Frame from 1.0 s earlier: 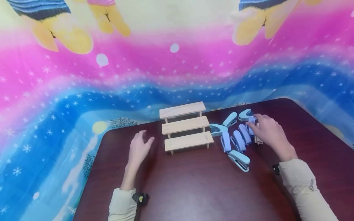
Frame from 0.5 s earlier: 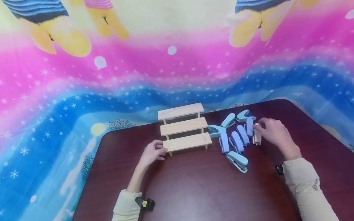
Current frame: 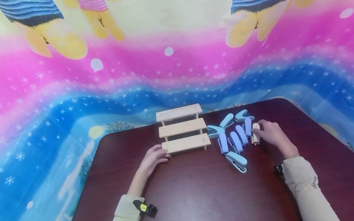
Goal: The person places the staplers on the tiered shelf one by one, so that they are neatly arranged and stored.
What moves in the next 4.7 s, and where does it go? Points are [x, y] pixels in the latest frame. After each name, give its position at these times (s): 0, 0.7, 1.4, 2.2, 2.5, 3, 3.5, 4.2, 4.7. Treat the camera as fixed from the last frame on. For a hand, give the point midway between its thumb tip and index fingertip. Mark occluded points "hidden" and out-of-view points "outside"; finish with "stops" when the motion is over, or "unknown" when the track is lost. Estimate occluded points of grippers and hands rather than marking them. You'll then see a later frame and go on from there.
cream stapler: [256, 134] [258, 134] [250, 111] [229, 96] [218, 96] [204, 102] [197, 105] [194, 103] [194, 102]
right hand: [258, 128] [259, 128] [259, 101] [236, 87] [226, 89] [210, 94] [199, 97] [198, 102] [206, 97]

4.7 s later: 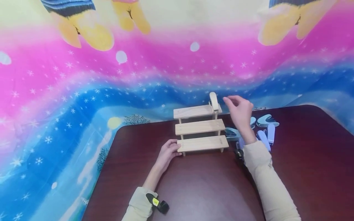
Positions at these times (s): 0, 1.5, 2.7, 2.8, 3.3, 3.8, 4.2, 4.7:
lavender stapler: [271, 133] [271, 133] [272, 134] [272, 133] [266, 114] [260, 104] [255, 100] [242, 97]
right hand: [227, 97] [281, 112] [275, 130] [276, 129] [274, 110] [267, 98] [263, 94] [249, 91]

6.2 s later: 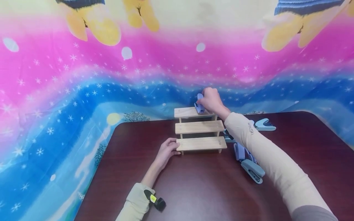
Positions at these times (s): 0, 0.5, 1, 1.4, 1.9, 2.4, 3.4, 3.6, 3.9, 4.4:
right hand: [201, 100] [198, 103] [199, 105] [197, 100] [240, 113] [258, 113] [258, 132] [255, 135] [256, 137] [259, 140]

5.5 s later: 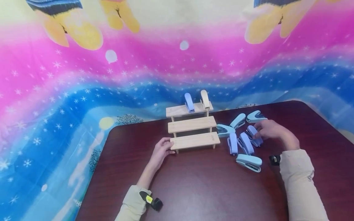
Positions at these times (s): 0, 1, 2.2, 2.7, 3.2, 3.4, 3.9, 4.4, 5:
lavender stapler: [254, 136] [253, 122] [245, 110] [243, 107] [244, 105] [244, 103] [229, 94] [208, 92] [185, 98]
right hand: [256, 134] [258, 120] [254, 105] [252, 101] [252, 99] [253, 98] [236, 88] [214, 86] [189, 94]

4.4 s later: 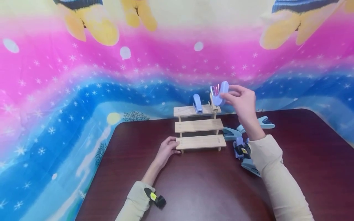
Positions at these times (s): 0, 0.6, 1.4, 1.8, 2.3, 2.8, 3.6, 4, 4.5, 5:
lavender stapler: [219, 94] [195, 99] [181, 106] stops
right hand: [225, 89] [199, 95] [183, 102] [179, 103] [178, 100] [217, 105] [251, 113] [261, 114] [261, 119] [249, 122]

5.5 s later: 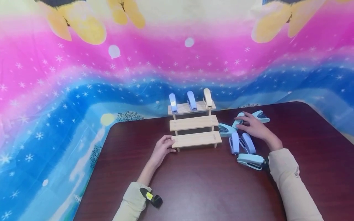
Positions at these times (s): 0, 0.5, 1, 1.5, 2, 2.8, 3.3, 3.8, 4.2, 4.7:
light teal stapler: [238, 121] [241, 124] [243, 126] [242, 125] [247, 117] [241, 107] [229, 112] [221, 117] stops
right hand: [238, 123] [246, 127] [248, 123] [248, 126] [254, 115] [249, 105] [236, 109] [227, 115] [224, 117] [223, 116]

